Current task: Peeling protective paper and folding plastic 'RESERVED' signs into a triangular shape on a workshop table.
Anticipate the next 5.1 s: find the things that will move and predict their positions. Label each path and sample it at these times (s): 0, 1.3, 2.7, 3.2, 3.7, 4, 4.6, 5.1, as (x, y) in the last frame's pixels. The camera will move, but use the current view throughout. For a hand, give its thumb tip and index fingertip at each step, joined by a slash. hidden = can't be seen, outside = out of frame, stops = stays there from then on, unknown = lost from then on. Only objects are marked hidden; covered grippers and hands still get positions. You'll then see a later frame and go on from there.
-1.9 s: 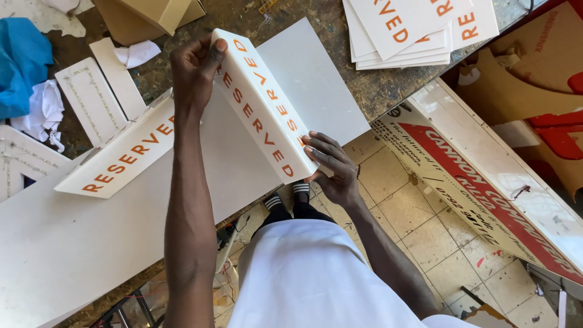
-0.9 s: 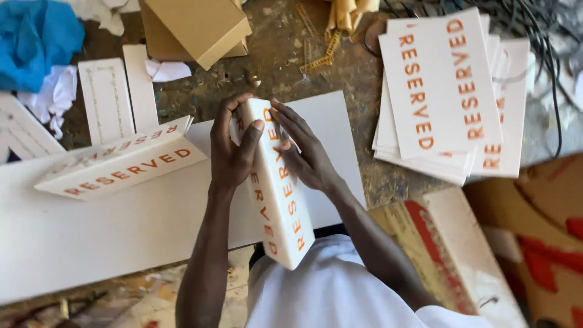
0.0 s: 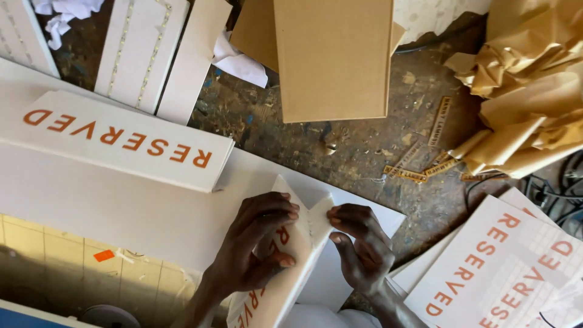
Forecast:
folded white RESERVED sign: (114, 141) (114, 141) (62, 190) (60, 221) (85, 189) (95, 187) (0, 159) outside
folded white RESERVED sign: hidden hidden hidden hidden hidden hidden (153, 215) (141, 221)
left hand: (294, 260)/(295, 218) (237, 253)/(249, 233) outside outside outside (13, 197)/outside outside outside
right hand: (335, 235)/(333, 223) (355, 254)/(360, 238) (113, 255)/(158, 225) (145, 262)/(163, 235) (167, 223)/(185, 207) (175, 211)/(178, 203) (181, 241)/(192, 247) (154, 266)/(171, 266)

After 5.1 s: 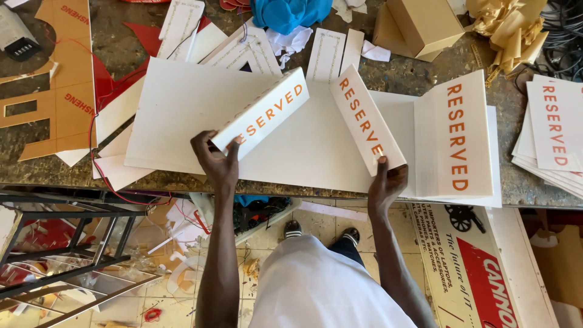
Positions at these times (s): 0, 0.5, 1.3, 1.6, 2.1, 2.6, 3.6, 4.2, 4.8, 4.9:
folded white RESERVED sign: (261, 114) (294, 114) (284, 101) (280, 105) (281, 101) (280, 102) (280, 102) (280, 102) (279, 109) (279, 107)
folded white RESERVED sign: (368, 120) (353, 119) (354, 143) (356, 138) (357, 134) (344, 145) (345, 142) (343, 144) (343, 152) (346, 147)
left hand: (239, 137)/(214, 131) (296, 164)/(279, 151) (286, 140)/(277, 127) (294, 131)/(302, 119) (287, 136)/(289, 103) (294, 144)/(300, 133) (293, 143)/(301, 137) (290, 145)/(300, 140) (260, 144)/(238, 126) (250, 141)/(244, 130)
right hand: (382, 152)/(384, 165) (366, 164)/(398, 158) (402, 161)/(389, 167) (402, 165)/(397, 154) (397, 148)/(424, 132) (392, 146)/(406, 126) (407, 127)/(405, 123) (406, 130)/(402, 126) (379, 143)/(389, 126) (349, 141)/(348, 127)

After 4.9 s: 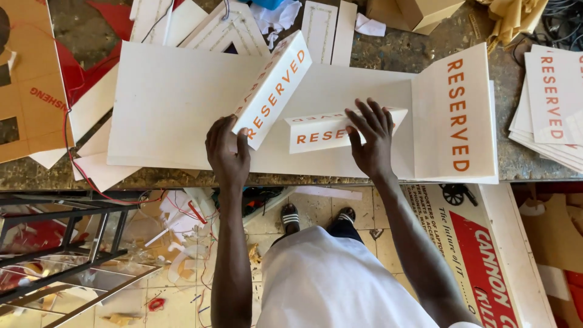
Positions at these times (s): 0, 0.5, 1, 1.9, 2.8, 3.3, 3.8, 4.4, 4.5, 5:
folded white RESERVED sign: (271, 91) (251, 144) (300, 131) (299, 128) (300, 127) (299, 128) (260, 125) (249, 128) (264, 129) hidden
folded white RESERVED sign: (344, 130) (372, 95) (370, 94) (370, 94) (370, 94) (370, 94) (370, 94) (347, 90) (334, 90) (285, 130)
left hand: (243, 129)/(235, 117) (193, 129)/(201, 123) (246, 109)/(254, 100) (229, 125)/(231, 119) (228, 131)/(231, 126) (232, 135)/(233, 127) (226, 133)/(187, 117) (269, 136)/(232, 121) (289, 142)/(252, 123) (264, 142)/(240, 130)
right hand: (347, 125)/(346, 110) (369, 101)/(380, 79) (364, 134)/(363, 120) (364, 128)/(359, 119) (364, 123)/(356, 118) (364, 124)/(357, 119) (317, 143)/(323, 122) (362, 91)/(368, 83) (350, 90)/(357, 84) (307, 129)/(306, 108)

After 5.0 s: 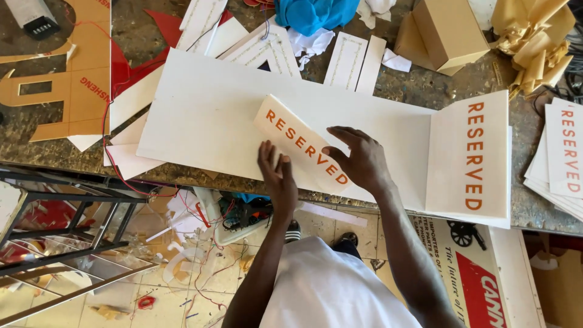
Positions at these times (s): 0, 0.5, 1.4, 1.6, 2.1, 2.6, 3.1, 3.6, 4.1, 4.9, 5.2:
folded white RESERVED sign: hidden hidden hidden hidden hidden hidden hidden hidden (370, 165) (330, 116) (305, 121)
folded white RESERVED sign: (307, 146) (309, 145) (310, 143) (310, 144) (308, 142) (293, 135) (315, 158) (326, 160) (302, 148) (288, 116) (268, 113)
left hand: (285, 155)/(263, 140) (293, 98)/(274, 89) (284, 92)/(271, 96) (284, 95)/(270, 99) (280, 90)/(268, 95) (254, 94)/(242, 92) (251, 133)/(260, 158) (274, 145)/(280, 143) (237, 143)/(238, 138) (279, 163)/(282, 149) (257, 160)/(265, 145)
right hand: (327, 148)/(328, 129) (356, 175)/(350, 161) (344, 188)/(373, 164) (350, 186)/(368, 168) (345, 184)/(353, 167) (329, 181)/(345, 153) (356, 163)/(371, 144) (383, 161)/(392, 144) (421, 158)/(421, 148) (324, 158)/(336, 136) (301, 165)/(313, 141)

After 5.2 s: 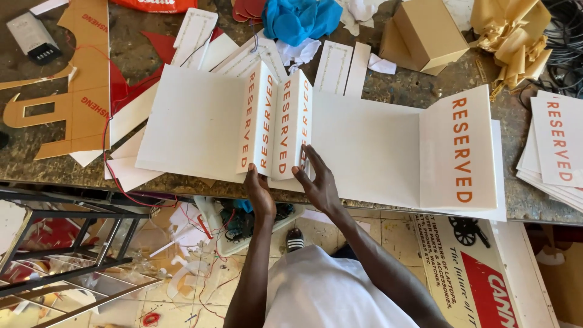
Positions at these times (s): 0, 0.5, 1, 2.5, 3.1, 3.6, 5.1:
folded white RESERVED sign: (292, 125) (275, 127) stops
folded white RESERVED sign: (257, 119) (238, 120) (246, 116) stops
stack of flat RESERVED sheets: (554, 146) (554, 146) (554, 146) (556, 153) (575, 204) (575, 216) outside
left hand: (249, 165)/(257, 151) (228, 162)/(241, 151) (322, 205)/(325, 211) (551, 163)/(538, 138) outside/(560, 163) outside outside/(557, 143)
right hand: (291, 167)/(303, 144) (272, 171)/(283, 147) (364, 192)/(354, 182) outside outside outside outside

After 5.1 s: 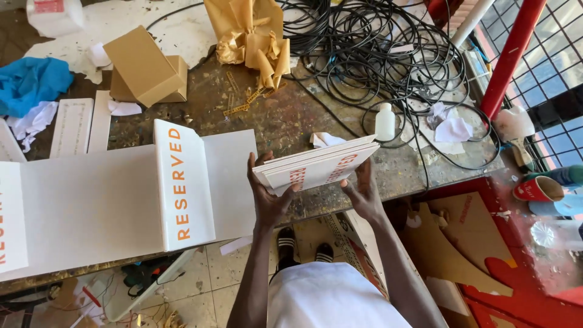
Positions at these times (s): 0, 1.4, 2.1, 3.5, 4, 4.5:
stack of flat RESERVED sheets: (317, 166) (245, 285) (69, 226) outside outside outside
left hand: (299, 184)/(252, 152) (211, 312)/(189, 288) (50, 245)/(23, 226) outside outside outside
right hand: (339, 180)/(361, 144) (274, 294)/(278, 269) (90, 226)/(111, 193) (73, 230)/(88, 216) (49, 235)/(41, 233) (45, 224)/(41, 224)

